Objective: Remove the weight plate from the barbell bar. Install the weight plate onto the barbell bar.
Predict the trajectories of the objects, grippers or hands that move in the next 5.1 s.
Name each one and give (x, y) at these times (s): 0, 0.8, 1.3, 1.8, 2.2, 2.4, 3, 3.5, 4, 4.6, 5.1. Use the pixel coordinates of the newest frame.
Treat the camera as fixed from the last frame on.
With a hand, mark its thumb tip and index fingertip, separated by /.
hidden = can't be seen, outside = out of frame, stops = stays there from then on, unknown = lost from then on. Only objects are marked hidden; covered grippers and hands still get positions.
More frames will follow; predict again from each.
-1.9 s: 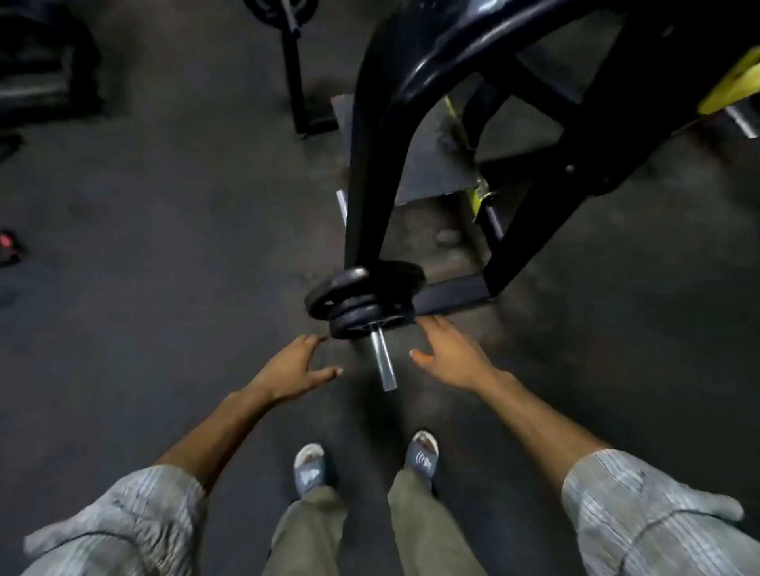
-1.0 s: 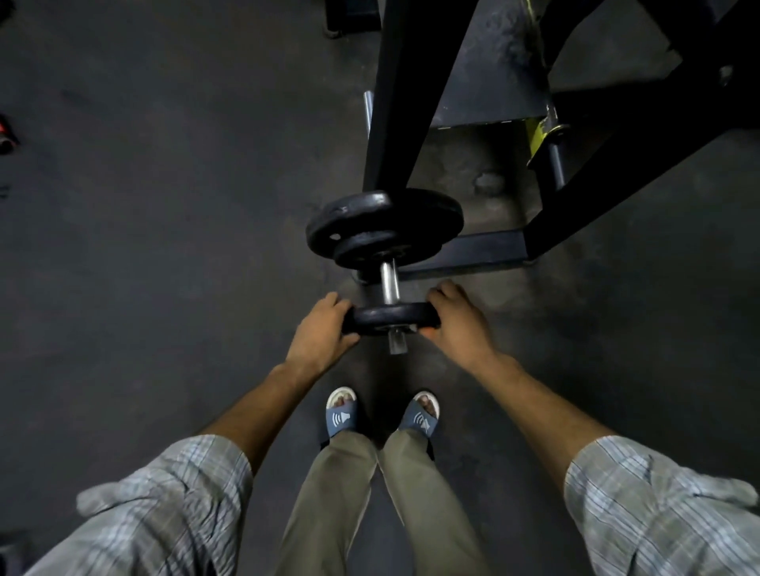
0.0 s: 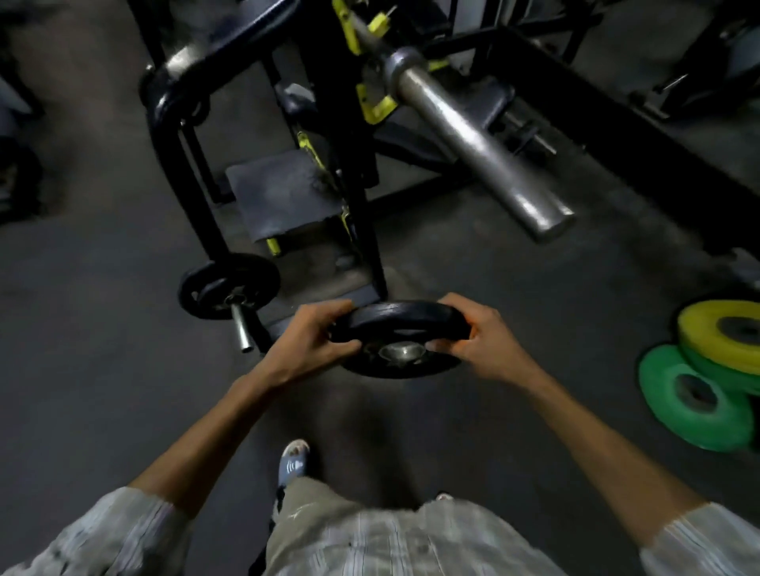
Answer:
small black weight plate: (400, 341) (587, 249) (557, 221) (522, 193) (442, 109) (421, 87) (409, 76) (419, 75) stops
left hand: (359, 340)/(360, 331) (547, 251)/(549, 241) (543, 231)/(534, 198) (508, 209)/(483, 163) (426, 115)/(408, 74) (404, 94)/(385, 56) (400, 81)/(363, 50) (337, 139)/(298, 100) (213, 307)/(185, 275) (208, 344)/(194, 331) (213, 307)/(194, 293)
right hand: (429, 348)/(433, 323) (643, 246)/(630, 195) (602, 210)/(594, 169) (563, 180)/(590, 107) (483, 104)/(493, 38) (458, 81)/(463, 20) (450, 72)/(449, 7) (387, 87)/(364, 27) (281, 267)/(258, 230) (235, 298)/(247, 282) (243, 296)/(249, 272)

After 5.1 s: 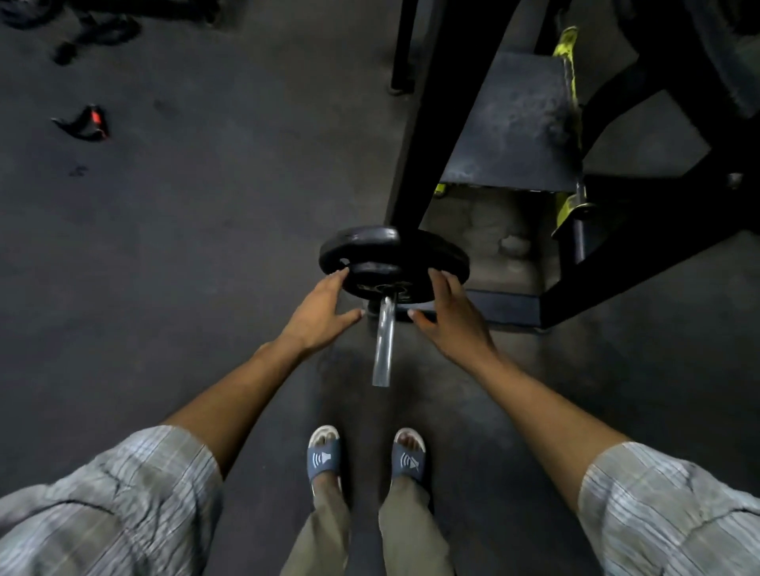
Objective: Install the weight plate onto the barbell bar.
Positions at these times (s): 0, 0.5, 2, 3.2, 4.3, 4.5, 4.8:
small black weight plate: (388, 283) (384, 289) outside hidden hidden hidden hidden

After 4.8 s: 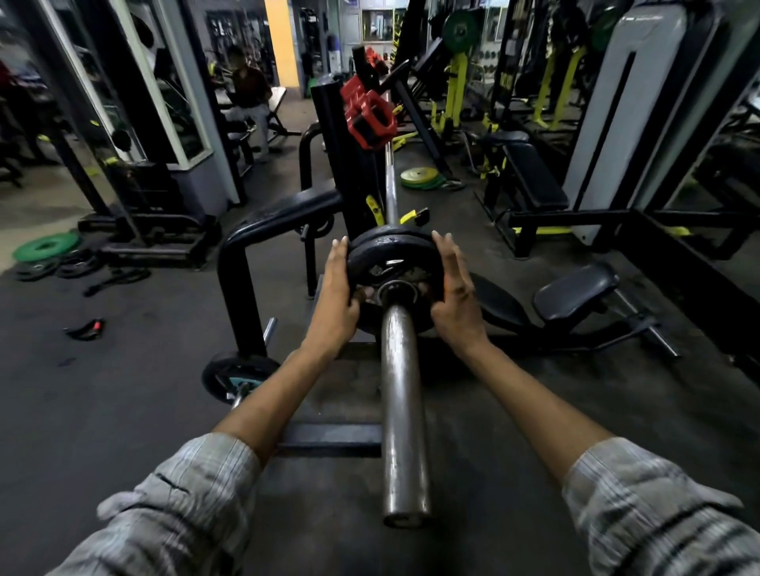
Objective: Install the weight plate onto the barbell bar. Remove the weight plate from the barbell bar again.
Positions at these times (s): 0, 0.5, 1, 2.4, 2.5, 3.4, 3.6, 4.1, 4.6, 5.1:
left hand: (361, 295)/(342, 240) (371, 292)/(345, 243) (169, 348)/(146, 284) (56, 280)/(64, 266) (68, 263)/(77, 252) (196, 164)/(206, 163) (219, 157)/(229, 157) (271, 137)/(287, 146) (316, 149)/(330, 152) (319, 161)/(325, 168)
right hand: (431, 290)/(435, 234) (427, 282)/(433, 236) (232, 311)/(229, 244) (98, 274)/(118, 258) (108, 261)/(127, 246) (209, 165)/(223, 162) (230, 158)/(244, 157) (276, 149)/(291, 151) (312, 152)/(324, 158) (307, 164)/(307, 171)

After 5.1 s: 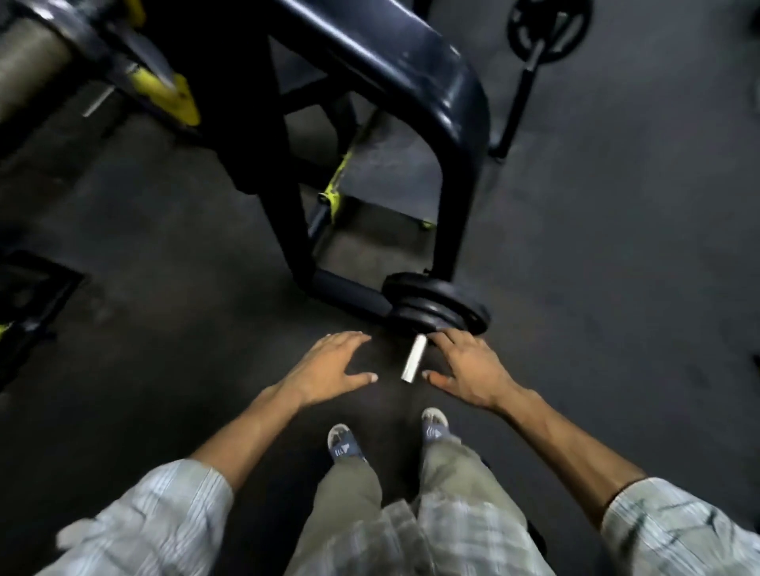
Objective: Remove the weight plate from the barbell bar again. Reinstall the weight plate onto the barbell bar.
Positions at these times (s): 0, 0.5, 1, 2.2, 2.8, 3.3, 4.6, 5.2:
small black weight plate: (423, 323) (423, 323) (421, 335) (150, 562) outside outside outside (26, 33)
left hand: (376, 374)/(367, 332) (398, 347)/(395, 313) (400, 337)/(399, 318) outside/(76, 560) outside outside outside outside
right hand: (424, 375)/(430, 336) (443, 360)/(457, 337) (435, 358)/(448, 337) outside/(148, 550) outside outside (52, 155)/outside (74, 96)/outside

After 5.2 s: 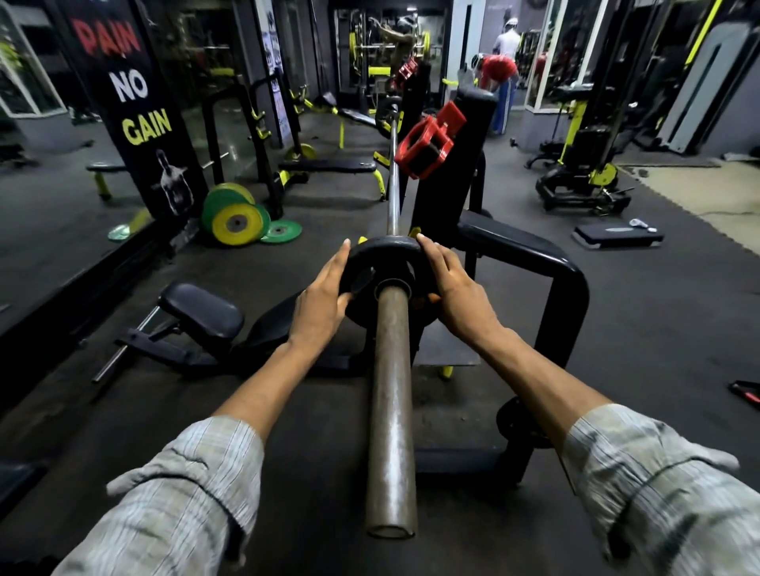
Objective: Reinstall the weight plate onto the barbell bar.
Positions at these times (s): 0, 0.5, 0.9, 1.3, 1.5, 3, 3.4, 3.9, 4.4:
small black weight plate: (550, 425) (550, 425) (550, 425) (550, 425) (550, 425) (551, 433) (562, 465) (598, 529) outside
left hand: (351, 301)/(344, 243) (398, 393)/(385, 330) (602, 492)/(581, 410) (642, 506)/(609, 456) (603, 484)/(581, 448) (541, 441)/(532, 425) (554, 471)/(547, 458) (595, 540)/(585, 527) outside
right hand: (435, 303)/(420, 236) (447, 397)/(451, 328) (592, 496)/(585, 418) (694, 527)/(674, 459) (671, 508)/(658, 454) (583, 438)/(578, 416) (593, 467)/(590, 454) (634, 526)/(624, 510) outside

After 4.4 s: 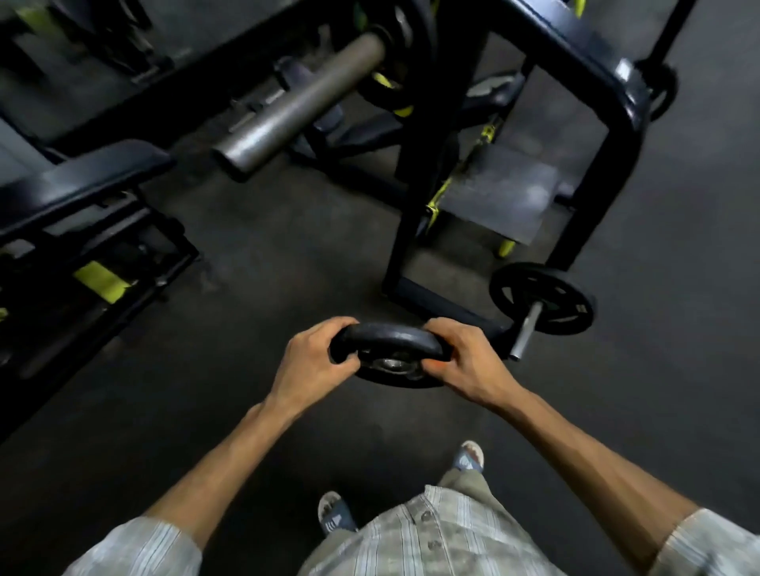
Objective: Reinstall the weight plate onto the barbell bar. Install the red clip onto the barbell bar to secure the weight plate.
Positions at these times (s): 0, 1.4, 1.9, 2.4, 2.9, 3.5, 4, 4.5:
small black weight plate: (392, 355) (225, 136) (248, 114) (333, 40) (350, 23) (330, 4) stops
left hand: (353, 357)/(357, 325) (193, 126)/(186, 65) (219, 126)/(219, 50) (300, 66)/outside (322, 50)/outside outside outside outside
right hand: (423, 365)/(424, 348) (255, 143)/(259, 84) (297, 155)/(300, 57) (378, 81)/outside (394, 61)/outside outside outside outside

